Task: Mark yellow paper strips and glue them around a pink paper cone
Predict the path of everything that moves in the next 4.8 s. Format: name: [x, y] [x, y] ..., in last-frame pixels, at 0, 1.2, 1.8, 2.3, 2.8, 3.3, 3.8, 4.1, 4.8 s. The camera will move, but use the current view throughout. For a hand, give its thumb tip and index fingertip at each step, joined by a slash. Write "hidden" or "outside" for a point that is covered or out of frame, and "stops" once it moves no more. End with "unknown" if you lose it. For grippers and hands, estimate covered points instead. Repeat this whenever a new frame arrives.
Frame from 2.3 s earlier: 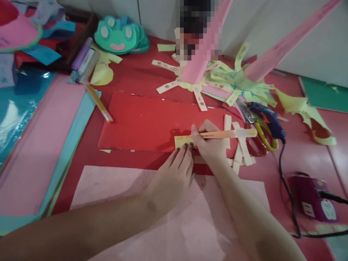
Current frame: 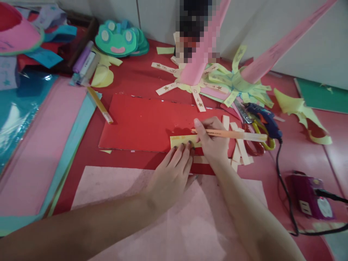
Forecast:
orange pen: [229, 134] [219, 134] [220, 135] [220, 134] [220, 134] [222, 134] [223, 133] stops
right hand: [197, 121]/[201, 130] [189, 127]/[199, 140] [192, 126]/[201, 139] [192, 126]/[201, 139] [193, 128]/[203, 140] [193, 125]/[203, 139] [194, 126]/[204, 139] stops

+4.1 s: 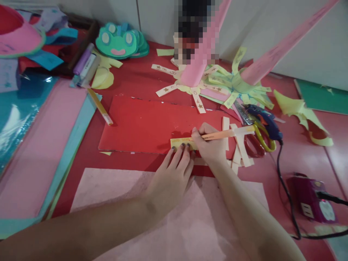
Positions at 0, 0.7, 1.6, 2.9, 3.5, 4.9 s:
orange pen: [223, 134] [224, 134] [240, 132] [234, 134] [232, 133] [223, 136]
right hand: [194, 129]/[204, 141] [195, 130]/[205, 142] [210, 119]/[211, 133] [204, 121]/[207, 136] [203, 121]/[207, 136] [192, 127]/[201, 141]

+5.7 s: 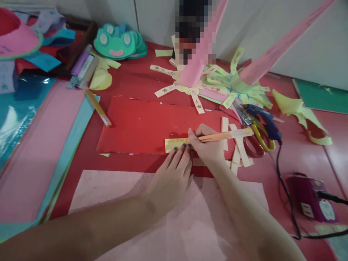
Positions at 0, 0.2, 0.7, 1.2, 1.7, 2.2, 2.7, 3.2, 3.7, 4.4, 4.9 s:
orange pen: [220, 136] [221, 136] [222, 136] [223, 134] [227, 133] [238, 134] [232, 133] [232, 134] [226, 135] [222, 135] [221, 136]
right hand: [190, 130]/[201, 143] [193, 130]/[203, 142] [193, 128]/[202, 141] [194, 129]/[203, 141] [196, 128]/[204, 141] [206, 121]/[211, 136] [201, 122]/[208, 137] [201, 122]/[206, 137] [194, 124]/[201, 139] [192, 127]/[199, 141] [192, 129]/[201, 142]

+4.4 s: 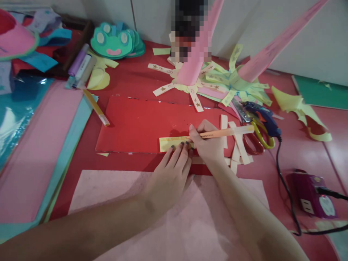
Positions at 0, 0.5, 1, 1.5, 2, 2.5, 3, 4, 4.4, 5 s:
orange pen: [221, 133] [220, 134] [222, 134] [221, 133] [221, 134] [223, 133] [224, 133] [223, 132] [223, 132] [241, 128]
right hand: [191, 126]/[198, 139] [191, 127]/[200, 140] [192, 126]/[201, 140] [192, 127]/[201, 139] [192, 128]/[202, 140] [192, 126]/[202, 140] [194, 125]/[203, 139] [194, 128]/[204, 139] [194, 128]/[204, 139] [211, 119]/[217, 132]

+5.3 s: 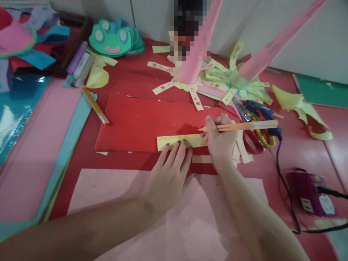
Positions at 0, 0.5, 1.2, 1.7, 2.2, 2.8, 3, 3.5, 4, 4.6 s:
orange pen: [238, 127] [238, 132] [234, 149] [224, 130] [222, 131] stops
right hand: [208, 117]/[214, 131] [204, 116]/[208, 131] [191, 130]/[198, 141] [191, 120]/[199, 136] [190, 121]/[198, 137] [191, 123]/[200, 137] [190, 124]/[199, 138] [190, 125]/[199, 139] [191, 126]/[200, 138] [191, 128]/[202, 139]

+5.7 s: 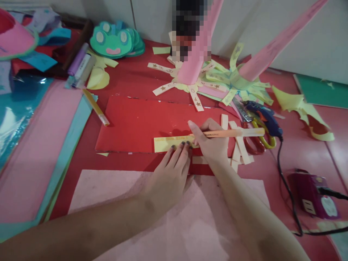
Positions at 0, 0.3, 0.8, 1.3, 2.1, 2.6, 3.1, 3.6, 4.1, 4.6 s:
right hand: [192, 122]/[203, 137] [192, 124]/[202, 139] [193, 125]/[203, 139] [192, 126]/[203, 139] [194, 123]/[204, 138] [199, 119]/[204, 134] [198, 120]/[200, 136] [199, 121]/[198, 135] [197, 123]/[203, 138] [196, 124]/[206, 138]

